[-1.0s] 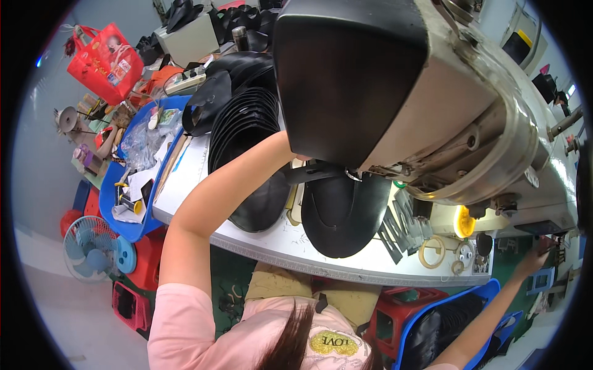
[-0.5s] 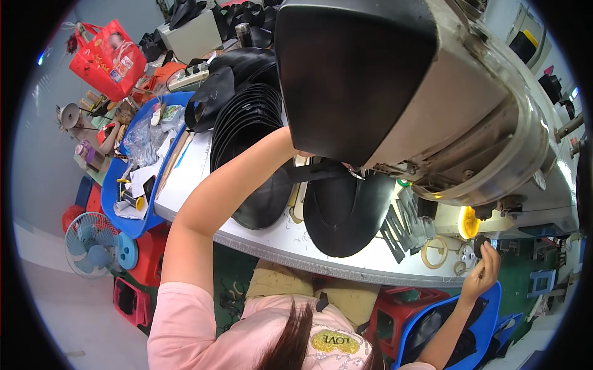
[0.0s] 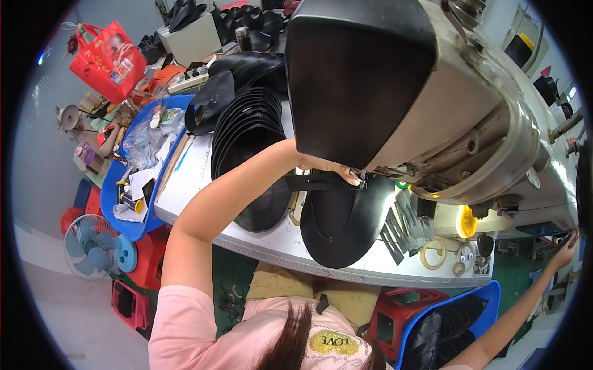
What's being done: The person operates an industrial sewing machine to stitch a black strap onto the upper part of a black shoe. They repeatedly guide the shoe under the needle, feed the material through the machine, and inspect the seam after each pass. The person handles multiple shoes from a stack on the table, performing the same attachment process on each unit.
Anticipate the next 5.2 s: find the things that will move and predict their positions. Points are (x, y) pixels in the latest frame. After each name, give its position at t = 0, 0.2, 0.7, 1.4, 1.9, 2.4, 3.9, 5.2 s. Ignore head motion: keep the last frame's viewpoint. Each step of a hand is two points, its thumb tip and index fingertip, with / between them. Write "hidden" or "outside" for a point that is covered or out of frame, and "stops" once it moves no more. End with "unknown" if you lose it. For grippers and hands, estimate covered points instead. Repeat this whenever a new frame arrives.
black shoe upper with strap: hidden (344, 214) (346, 213) (319, 219) (306, 228) (329, 230) (325, 225) (340, 246)
right hand: (573, 236)/(575, 232) (567, 234)/(566, 232) (545, 249)/(545, 243) (365, 254)/(364, 249) (336, 266)/(341, 260) (386, 244)/(392, 241) (342, 263)/(339, 236) (375, 269)/(367, 237)

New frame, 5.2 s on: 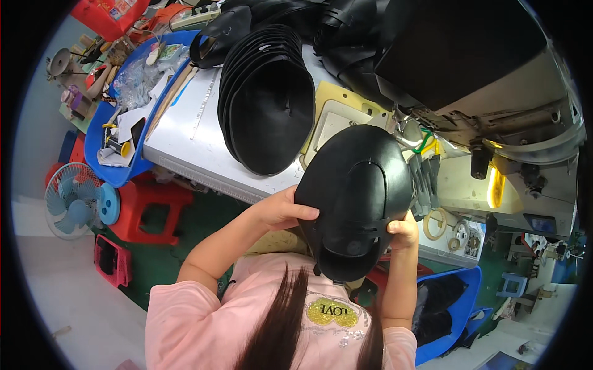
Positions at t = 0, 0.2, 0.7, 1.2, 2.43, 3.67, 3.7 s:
black shoe upper with strap: (355, 199) (355, 198) (364, 185) (367, 185) (351, 196) (358, 200) (358, 197)
left hand: (316, 216)/(334, 192) (318, 212)/(335, 190) (340, 227)/(356, 214) (348, 228)/(362, 217) (302, 200)/(330, 183) (317, 205)/(341, 193) (313, 197)/(330, 181)
right hand: (389, 228)/(381, 194) (390, 227)/(380, 196) (380, 221)/(378, 188) (377, 217)/(378, 185) (384, 227)/(380, 190) (385, 237)/(380, 190) (385, 234)/(381, 189)

